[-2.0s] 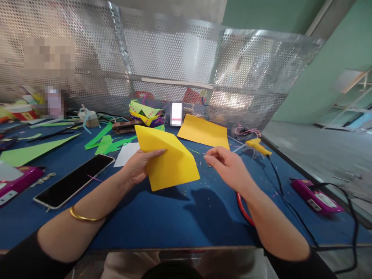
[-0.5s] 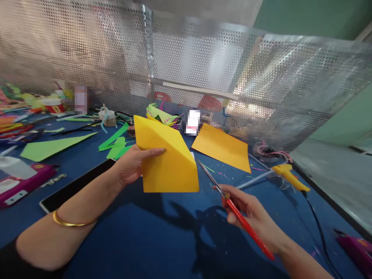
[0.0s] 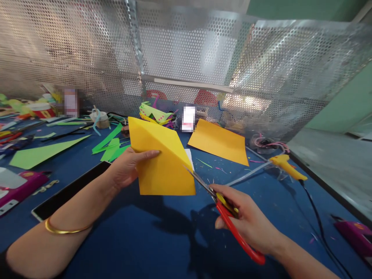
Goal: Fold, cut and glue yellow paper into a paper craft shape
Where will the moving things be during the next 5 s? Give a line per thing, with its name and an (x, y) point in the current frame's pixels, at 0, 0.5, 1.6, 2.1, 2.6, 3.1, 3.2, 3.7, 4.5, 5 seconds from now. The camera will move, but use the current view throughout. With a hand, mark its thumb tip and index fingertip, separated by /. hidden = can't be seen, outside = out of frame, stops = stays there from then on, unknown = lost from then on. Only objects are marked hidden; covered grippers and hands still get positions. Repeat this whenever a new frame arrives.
folded yellow paper: (163, 161) (166, 163) (165, 167) (165, 170) (167, 175) (167, 176) (168, 176) (167, 175) (170, 182) (171, 186)
scissors with red and yellow handles: (222, 206) (220, 206) (221, 210) (219, 209) (217, 212) stops
left hand: (161, 152)/(161, 145) (165, 155)/(164, 149) (165, 156)/(165, 150) (165, 158)/(166, 150) (170, 164)/(171, 155) (171, 166)/(173, 157) (171, 166)/(173, 157) (166, 156)/(168, 153) (171, 160)/(172, 158) (172, 162)/(174, 160)
right hand: (212, 219)/(206, 190) (209, 219)/(203, 189) (210, 218)/(208, 215) (210, 219)/(206, 214) (211, 225)/(201, 206) (208, 220)/(202, 211) (207, 221)/(202, 212) (208, 222)/(204, 213) (211, 224)/(203, 215) (207, 222)/(198, 213)

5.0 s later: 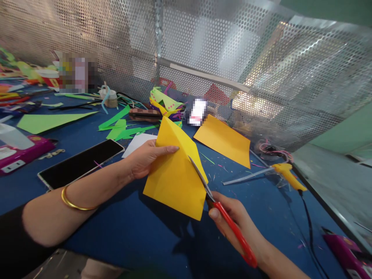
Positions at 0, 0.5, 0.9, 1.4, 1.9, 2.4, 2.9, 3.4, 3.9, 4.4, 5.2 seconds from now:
folded yellow paper: (176, 172) (175, 172) (172, 164) (174, 170) (175, 171) (178, 177) (181, 181) (180, 182) (179, 179) (179, 182) (171, 147)
scissors with red and yellow handles: (218, 205) (217, 206) (226, 209) (234, 210) (232, 211) (222, 206) (218, 204) (217, 204) (217, 205) (215, 206) (228, 188)
left hand: (180, 149)/(181, 148) (179, 149)/(181, 148) (177, 144)/(176, 141) (180, 149)/(179, 147) (181, 152)/(180, 149) (183, 154)/(184, 152) (186, 157)/(186, 155) (186, 157)/(186, 156) (184, 154)/(184, 154) (181, 151)/(182, 150) (158, 126)/(155, 123)
right hand: (207, 211)/(197, 202) (210, 212)/(200, 207) (232, 214)/(211, 203) (242, 216)/(213, 204) (234, 215)/(211, 207) (217, 215)/(213, 216) (210, 211)/(209, 214) (205, 206)/(205, 212) (203, 207)/(205, 212) (203, 214)/(205, 204) (218, 183)/(216, 178)

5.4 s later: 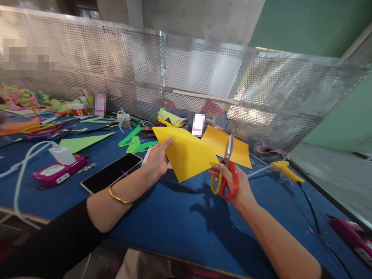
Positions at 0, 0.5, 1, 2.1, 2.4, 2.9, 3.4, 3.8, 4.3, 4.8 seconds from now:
folded yellow paper: (186, 153) (197, 154) (210, 165) (179, 137) (177, 135) (183, 134) (157, 125) (159, 128) (161, 129) (163, 130)
scissors with red and yellow handles: (226, 170) (231, 164) (250, 160) (216, 166) (199, 161) (207, 161) (203, 168) stops
left hand: (173, 139)/(171, 137) (180, 144)/(179, 141) (184, 148)/(188, 155) (183, 147)/(179, 145) (185, 147)/(183, 146) (194, 158)/(193, 154) (177, 140)/(174, 139) (178, 142)/(175, 139) (180, 143)/(178, 142) (181, 143)/(179, 142)
right hand: (217, 163)/(219, 165) (217, 160)/(223, 157) (233, 160)/(233, 149) (205, 161)/(209, 157) (193, 155)/(194, 153) (197, 156)/(199, 153) (198, 170)/(193, 169) (199, 171)/(191, 172) stops

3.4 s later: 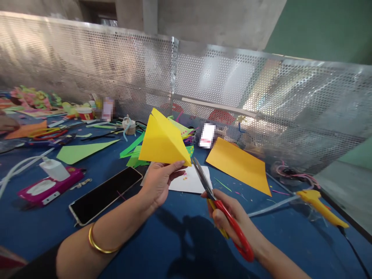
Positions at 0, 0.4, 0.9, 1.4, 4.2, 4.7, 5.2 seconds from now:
folded yellow paper: (163, 142) (165, 145) (167, 146) (169, 147) (175, 150) stops
left hand: (186, 162)/(182, 160) (186, 163)/(183, 159) (189, 165)/(186, 162) (190, 167)/(187, 163) (190, 167)/(185, 163) (194, 171)/(188, 166) (189, 164)/(186, 161)

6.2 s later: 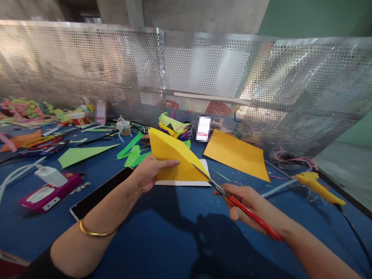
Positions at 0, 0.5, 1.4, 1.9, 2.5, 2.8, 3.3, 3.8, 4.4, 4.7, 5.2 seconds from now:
folded yellow paper: (174, 160) (175, 159) (176, 156) (177, 158) (182, 159) (182, 161) (183, 162) (187, 164) stops
scissors with red and yellow handles: (232, 201) (231, 201) (237, 204) (265, 199) (246, 204) (249, 205) (246, 204) (234, 203) (230, 201) (230, 202) (232, 204)
left hand: (181, 162)/(179, 153) (183, 163)/(180, 155) (181, 162)/(179, 154) (182, 163)/(178, 154) (188, 169)/(184, 160) (189, 171)/(185, 161) stops
right hand: (230, 213)/(225, 207) (223, 206)/(213, 205) (231, 205)/(218, 210) (270, 199)/(243, 206) (241, 204)/(228, 211) (245, 203)/(233, 214) (242, 204)/(228, 212) (226, 202)/(217, 208) (216, 201)/(216, 210) (215, 203)/(218, 211) (223, 205)/(214, 208)

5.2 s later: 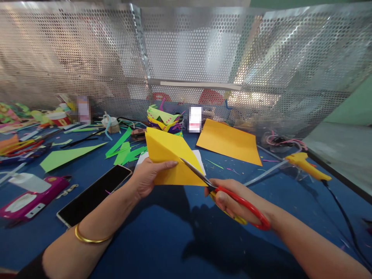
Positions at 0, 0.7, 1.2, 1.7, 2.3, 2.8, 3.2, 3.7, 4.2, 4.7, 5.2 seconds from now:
folded yellow paper: (173, 159) (175, 160) (172, 169) (168, 167) (176, 174) (176, 173) (176, 173) (177, 175) (171, 167) (147, 148) (160, 157)
scissors with red and yellow handles: (221, 192) (220, 192) (218, 192) (229, 190) (221, 194) (219, 195) (219, 196) (220, 196) (229, 178) (226, 224) (225, 230)
yellow paper offcut: hidden hidden hidden (186, 158) (186, 158) (186, 158) (186, 158) (186, 158) (186, 158) (186, 158) (179, 179)
left hand: (179, 163)/(176, 155) (181, 164)/(178, 157) (181, 164)/(178, 159) (178, 162)/(175, 158) (184, 168)/(183, 164) (183, 168)/(182, 163) (183, 168)/(182, 163) (184, 168)/(183, 162) (175, 158)/(174, 153) (144, 139)/(149, 137) (158, 148)/(158, 147)
right hand: (212, 195)/(206, 198) (205, 191)/(204, 200) (206, 192)/(206, 200) (223, 195)/(213, 195) (209, 196)/(213, 201) (209, 196)/(208, 203) (215, 194)/(208, 202) (215, 188)/(214, 206) (222, 176)/(214, 180) (239, 241)/(218, 222) (206, 184)/(212, 177)

